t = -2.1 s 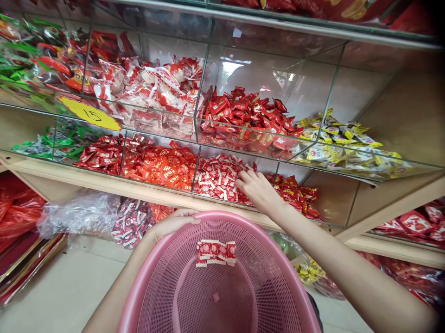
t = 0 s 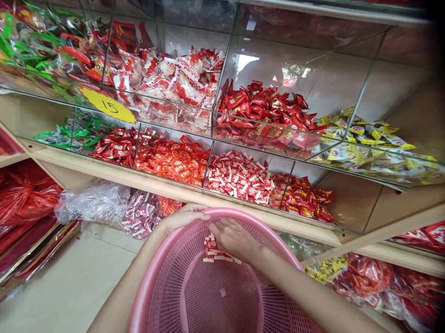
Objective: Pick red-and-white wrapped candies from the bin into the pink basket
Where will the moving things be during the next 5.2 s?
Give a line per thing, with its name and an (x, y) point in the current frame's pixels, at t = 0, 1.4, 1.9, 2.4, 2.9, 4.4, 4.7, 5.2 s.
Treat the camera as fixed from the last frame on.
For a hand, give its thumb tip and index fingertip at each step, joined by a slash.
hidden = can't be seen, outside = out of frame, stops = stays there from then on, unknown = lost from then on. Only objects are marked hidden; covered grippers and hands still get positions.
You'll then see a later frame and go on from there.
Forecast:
red-and-white wrapped candy: hidden (253, 185) (235, 224) (231, 238) (231, 243) stops
red-and-white wrapped candy: hidden hidden hidden hidden hidden (238, 241) (214, 272) (204, 271)
right hand: (218, 235)/(208, 226) (251, 194)/(255, 192) (238, 231)/(238, 224) (235, 243)/(235, 238) (255, 193)/(255, 196) (237, 243)/(246, 245) (215, 278)/(221, 273) (205, 277)/(209, 270)

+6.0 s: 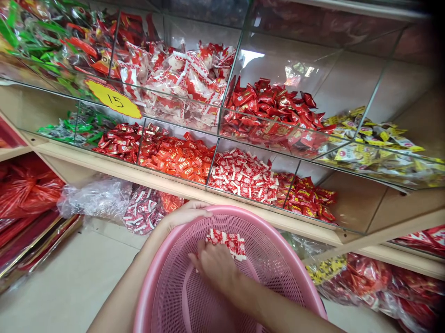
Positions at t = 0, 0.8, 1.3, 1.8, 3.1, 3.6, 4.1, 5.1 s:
red-and-white wrapped candy: (197, 265) (197, 257) (204, 253) stops
red-and-white wrapped candy: hidden hidden hidden (250, 188) (203, 242) stops
right hand: (192, 256)/(201, 252) (192, 260)/(200, 251) (250, 192)/(248, 186) (250, 195)/(248, 192) (202, 243)/(203, 257) (207, 242)/(206, 244) unknown

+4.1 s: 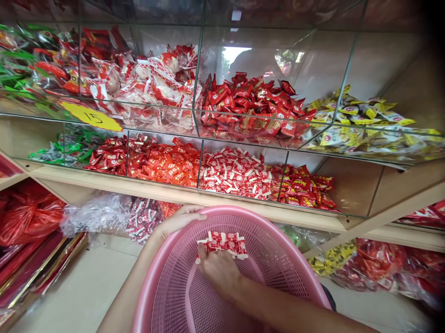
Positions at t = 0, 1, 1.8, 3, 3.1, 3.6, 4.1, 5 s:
red-and-white wrapped candy: hidden (228, 183) (212, 229) hidden hidden hidden hidden hidden
red-and-white wrapped candy: hidden hidden hidden hidden hidden hidden (210, 207) (203, 241)

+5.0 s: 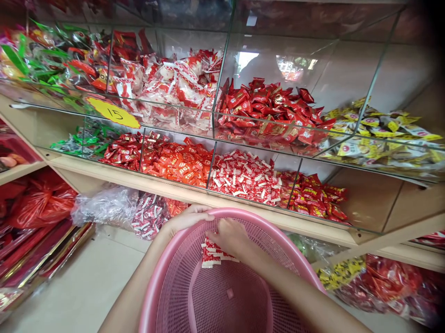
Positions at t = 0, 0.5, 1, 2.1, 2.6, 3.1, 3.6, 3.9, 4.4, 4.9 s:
right hand: (209, 231)/(217, 230) (211, 251)/(208, 236) (233, 190)/(234, 187) (235, 243)/(239, 237) (233, 238)/(237, 231) (252, 187)/(256, 183) (249, 187)/(252, 180) (251, 186)/(252, 180) (250, 188)/(254, 181) (257, 190)/(264, 190)

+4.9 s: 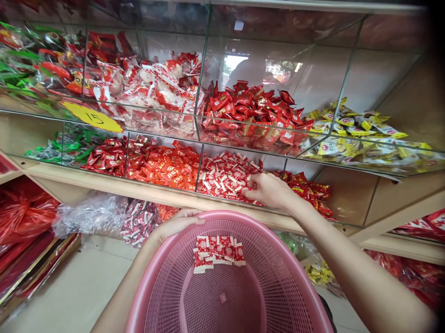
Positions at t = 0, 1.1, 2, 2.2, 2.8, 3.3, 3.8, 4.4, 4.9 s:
red-and-white wrapped candy: (252, 185) (253, 263) (247, 266) stops
red-and-white wrapped candy: hidden hidden hidden hidden hidden hidden hidden (239, 191) (241, 203)
right hand: (245, 192)/(253, 191) (259, 261)/(260, 259) (253, 273)/(252, 263) (253, 257)/(254, 254) (238, 195)/(240, 193) (237, 196)/(240, 194) (234, 195)/(239, 194) (237, 195)/(239, 195) (245, 208)/(246, 208)

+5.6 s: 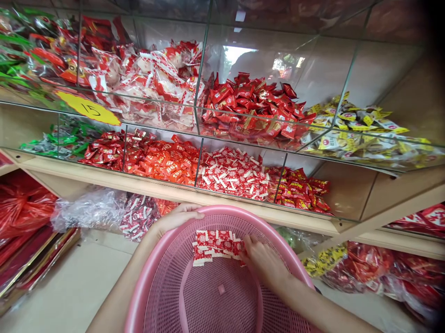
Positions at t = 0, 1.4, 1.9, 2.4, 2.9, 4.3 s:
red-and-white wrapped candy: hidden hidden (234, 185) (205, 229) (189, 282) (194, 270)
right hand: (246, 248)/(247, 249) (240, 185)/(238, 189) (230, 188)/(237, 186) (211, 233)/(214, 232) (197, 280)/(195, 278) (216, 175)/(221, 173)

